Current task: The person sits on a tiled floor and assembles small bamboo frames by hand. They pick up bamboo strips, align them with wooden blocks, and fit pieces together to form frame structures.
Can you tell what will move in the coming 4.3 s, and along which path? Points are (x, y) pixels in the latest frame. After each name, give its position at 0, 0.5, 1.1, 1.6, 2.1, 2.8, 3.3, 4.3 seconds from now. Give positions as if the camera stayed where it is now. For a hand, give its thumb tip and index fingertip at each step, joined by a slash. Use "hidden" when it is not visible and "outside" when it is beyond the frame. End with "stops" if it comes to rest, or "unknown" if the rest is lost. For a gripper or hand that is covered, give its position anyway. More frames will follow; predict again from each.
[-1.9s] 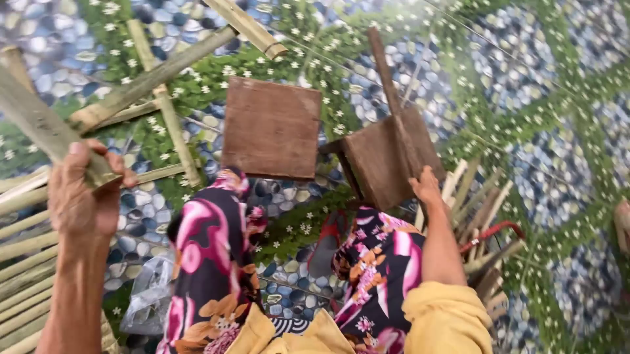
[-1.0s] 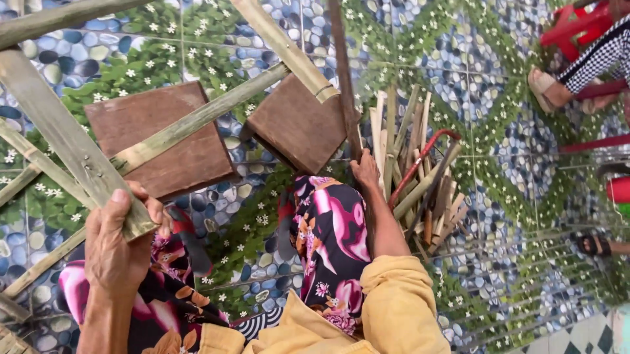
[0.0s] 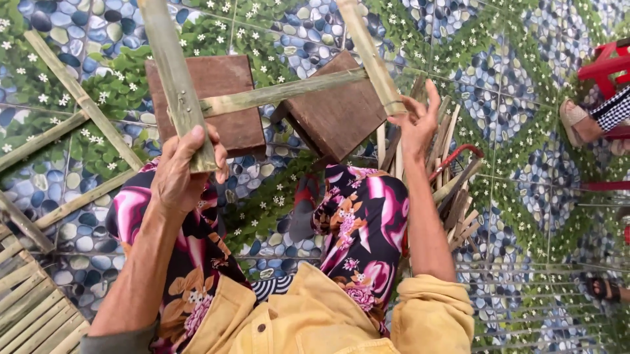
bamboo frame: (266, 59) (212, 40) (230, 26) (246, 37) (266, 75) (260, 62) (272, 34) (305, 59)
small dark wooden stool: (333, 108) (334, 112) (359, 105) (365, 104) stops
left hand: (199, 129)/(217, 134) (171, 130)/(190, 137) (191, 122)/(206, 132) (200, 122)/(216, 131) (185, 138)/(204, 150) (59, 93)/(141, 72) (101, 93)/(133, 81) (92, 111)/(107, 98)
right hand: (395, 111)/(431, 81) (342, 149)/(330, 163) (372, 134)/(365, 141) (396, 113)/(422, 80) (371, 144)/(369, 131) (373, 82)/(364, 83) (327, 24)/(332, 19) (370, 113)/(367, 106)

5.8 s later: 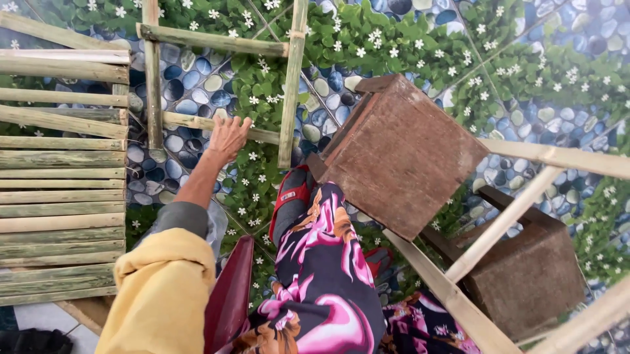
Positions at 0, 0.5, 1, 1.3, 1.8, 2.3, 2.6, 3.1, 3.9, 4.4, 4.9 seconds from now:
bamboo frame: hidden (546, 229) (527, 220) (516, 223) (519, 228) (515, 229) (516, 228) (511, 217) (534, 270) (520, 270) (529, 280)
bamboo frame: (219, 79) (230, 15) (286, 36) (320, 48) (336, 29) (360, 73) (366, 89) (351, 96) (361, 112) (372, 133) (368, 127)
left hand: (244, 137)/(244, 128) (281, 56)/(273, 52) unknown

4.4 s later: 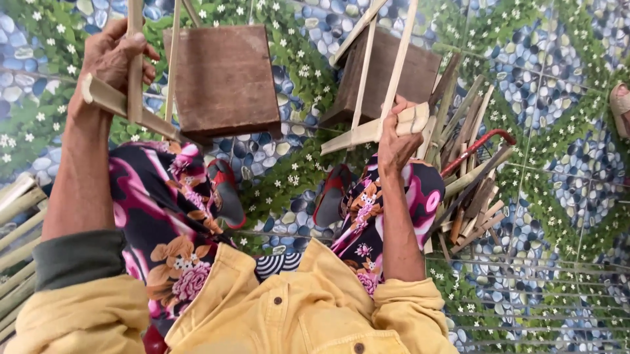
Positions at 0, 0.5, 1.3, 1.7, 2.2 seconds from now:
bamboo frame: (155, 59) (155, 60) (159, 61) (155, 45) (147, 35)
right hand: (400, 110)/(395, 103) (380, 117)/(411, 93) (322, 162)/(320, 158) (242, 117)/(247, 132) (253, 99)/(255, 111)

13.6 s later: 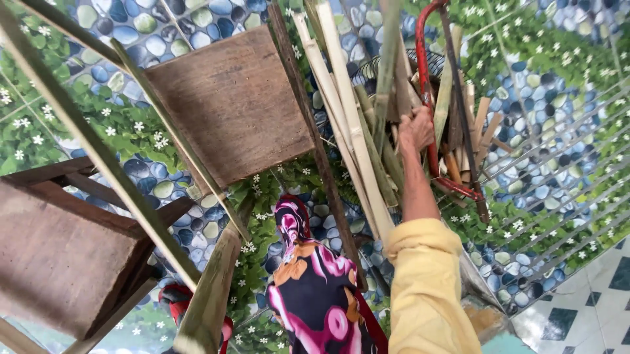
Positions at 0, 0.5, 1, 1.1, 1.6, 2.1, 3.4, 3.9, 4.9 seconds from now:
long flat brown bamboo slat: (406, 88) (607, 57) hidden hidden outside outside outside outside outside
right hand: (404, 116)/(414, 113) (553, 87)/(585, 84) outside unknown

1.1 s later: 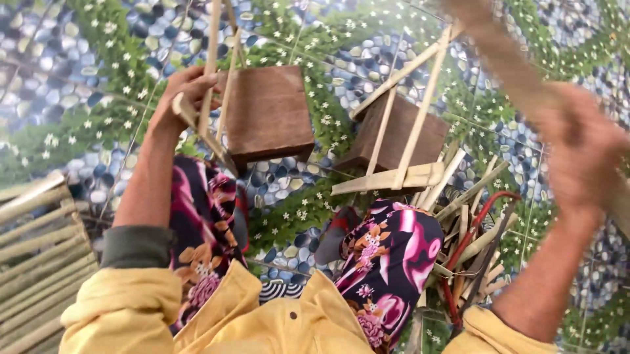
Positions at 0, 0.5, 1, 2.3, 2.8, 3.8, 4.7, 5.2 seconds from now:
bamboo frame: (219, 79) (213, 87) (217, 87) (219, 92) (220, 83) (217, 83) (215, 84) (214, 96)
long flat brown bamboo slat: (541, 103) (391, 148) (374, 158) (392, 140) (398, 136) (402, 137) (391, 134) (504, 198)
left hand: (217, 76)/(220, 74) (176, 59)/(209, 74) (184, 105)/(196, 55) (216, 110)/(209, 107) (219, 113)/(207, 113) (209, 105)/(206, 112) (203, 104)/(200, 104) (206, 100)/(204, 99)
right hand: (559, 103)/(545, 84) (333, 150)/(327, 124) (326, 157)/(321, 131) (340, 138)/(344, 109) (353, 140)/(355, 110) (355, 141)/(358, 114) (354, 140)/(358, 113) (489, 175)/(516, 163)

